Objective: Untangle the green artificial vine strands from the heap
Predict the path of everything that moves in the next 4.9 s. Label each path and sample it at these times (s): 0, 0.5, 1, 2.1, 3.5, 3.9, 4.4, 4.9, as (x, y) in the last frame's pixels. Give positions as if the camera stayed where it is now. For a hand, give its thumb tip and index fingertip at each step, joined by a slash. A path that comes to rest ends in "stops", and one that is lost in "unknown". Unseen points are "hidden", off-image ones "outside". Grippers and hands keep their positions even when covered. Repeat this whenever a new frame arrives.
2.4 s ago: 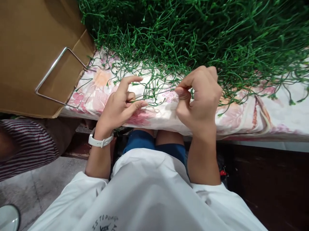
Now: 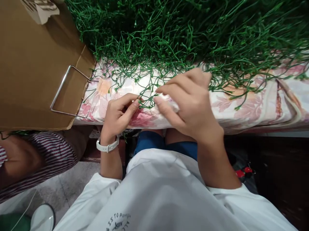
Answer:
small tangle of green vine strands: (147, 101) (150, 100) (142, 97) (149, 100) (123, 94) (139, 102) (145, 107) (143, 109)
left hand: (140, 103)/(142, 104) (140, 104)/(143, 110) (135, 100)/(137, 103) (147, 105)/(150, 107) (121, 97)/(121, 105) (130, 102)/(131, 106) (139, 109)/(140, 113) (142, 110)/(142, 116)
right hand: (156, 99)/(157, 95) (166, 91)/(159, 101) (192, 74)/(201, 47) (166, 96)/(160, 105) (194, 70)/(188, 65) (150, 108)/(147, 84) (155, 105)/(149, 99) (154, 106)/(148, 107)

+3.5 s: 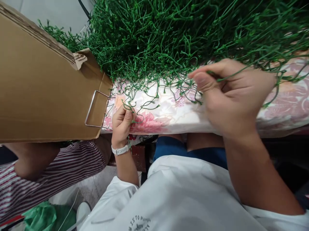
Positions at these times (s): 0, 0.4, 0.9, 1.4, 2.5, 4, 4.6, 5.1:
small tangle of green vine strands: (133, 107) (147, 112) (153, 116) (152, 118) (155, 118) hidden hidden hidden
left hand: (131, 111)/(133, 116) (139, 113)/(141, 116) (148, 118)/(150, 121) (151, 119)/(152, 124) (146, 128)/(150, 133) unknown
right hand: (191, 78)/(187, 74) (158, 116)/(152, 95) (163, 113)/(157, 108) (162, 114)/(157, 115) (183, 83)/(173, 82) (194, 99)/(194, 104) (191, 99)/(191, 103) (191, 98)/(191, 104)

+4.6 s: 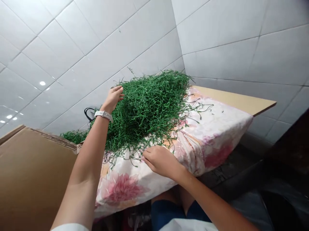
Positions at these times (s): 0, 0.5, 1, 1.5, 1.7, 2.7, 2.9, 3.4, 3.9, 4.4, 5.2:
long clump of green vine strands: hidden hidden hidden hidden hidden (80, 114) (81, 110) (75, 81) (86, 108) (105, 154) (135, 170)
right hand: (144, 158)/(147, 160) (143, 158)/(148, 160) (144, 159)/(148, 161) (142, 160)/(149, 162) (141, 162)/(149, 163) (143, 161)/(150, 164) (142, 160)/(150, 164) (143, 160)/(150, 164) (143, 160)/(149, 164) (140, 159)/(141, 145) (139, 163)/(154, 165)

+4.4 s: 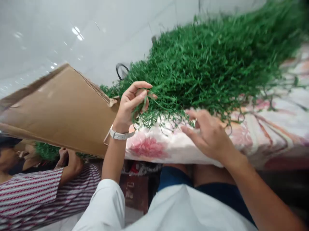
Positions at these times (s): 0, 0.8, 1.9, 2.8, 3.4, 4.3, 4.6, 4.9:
long clump of green vine strands: (146, 110) (171, 137) (170, 134) (170, 134) (169, 138) (165, 136) stops
left hand: (146, 90)/(148, 88) (163, 136)/(170, 131) (168, 136)/(165, 141) (169, 138)/(166, 138) (175, 141)/(168, 138) (169, 140)/(164, 141) stops
right hand: (181, 128)/(184, 113) (182, 132)/(199, 140) (213, 115)/(215, 123) (175, 129)/(173, 124) (179, 136)/(180, 139) (202, 98)/(206, 96) (168, 123)/(173, 117) (164, 125)/(164, 128)

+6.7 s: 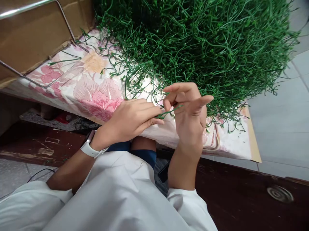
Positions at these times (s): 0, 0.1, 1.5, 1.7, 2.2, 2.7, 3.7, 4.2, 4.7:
long clump of green vine strands: (163, 114) (163, 112) (156, 104) (157, 104) (159, 104) (158, 113) (155, 108) (152, 106) (141, 109)
left hand: (166, 123)/(156, 118) (167, 126)/(154, 119) (157, 102)/(156, 105) (155, 102)/(155, 100) (155, 102)/(161, 95) (164, 112)/(154, 116) (157, 104)/(148, 109) (154, 99)/(148, 106) (141, 92)/(147, 96)
right hand: (205, 100)/(167, 94) (204, 95)/(168, 98) (155, 113)/(169, 94) (165, 105)/(177, 92) (154, 108)/(172, 93) (198, 95)/(202, 103) (230, 99)/(233, 80) (202, 99)/(208, 92) (147, 112)/(152, 107)

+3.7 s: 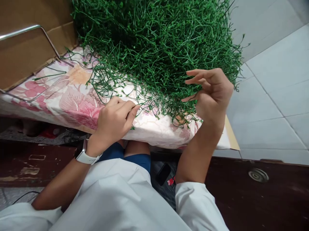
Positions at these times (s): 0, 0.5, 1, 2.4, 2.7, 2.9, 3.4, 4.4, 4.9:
long clump of green vine strands: (139, 112) (134, 110) (124, 113) (131, 121) (128, 111) (127, 113) (127, 121) (125, 123) (128, 115)
left hand: (139, 108)/(134, 114) (134, 104)/(132, 111) (121, 99)/(129, 102) (138, 101)/(126, 105) (125, 83)/(120, 93) (129, 89)/(123, 95) (133, 95)/(126, 102) (135, 98)/(122, 104) (127, 86)/(121, 93)
right hand: (198, 99)/(194, 84) (173, 101)/(174, 95) (130, 116)/(134, 111) (160, 139)/(162, 141) (176, 166)/(181, 170) (194, 100)/(185, 100) (130, 122)/(133, 127) (135, 143)/(142, 156) (122, 171)/(127, 171)

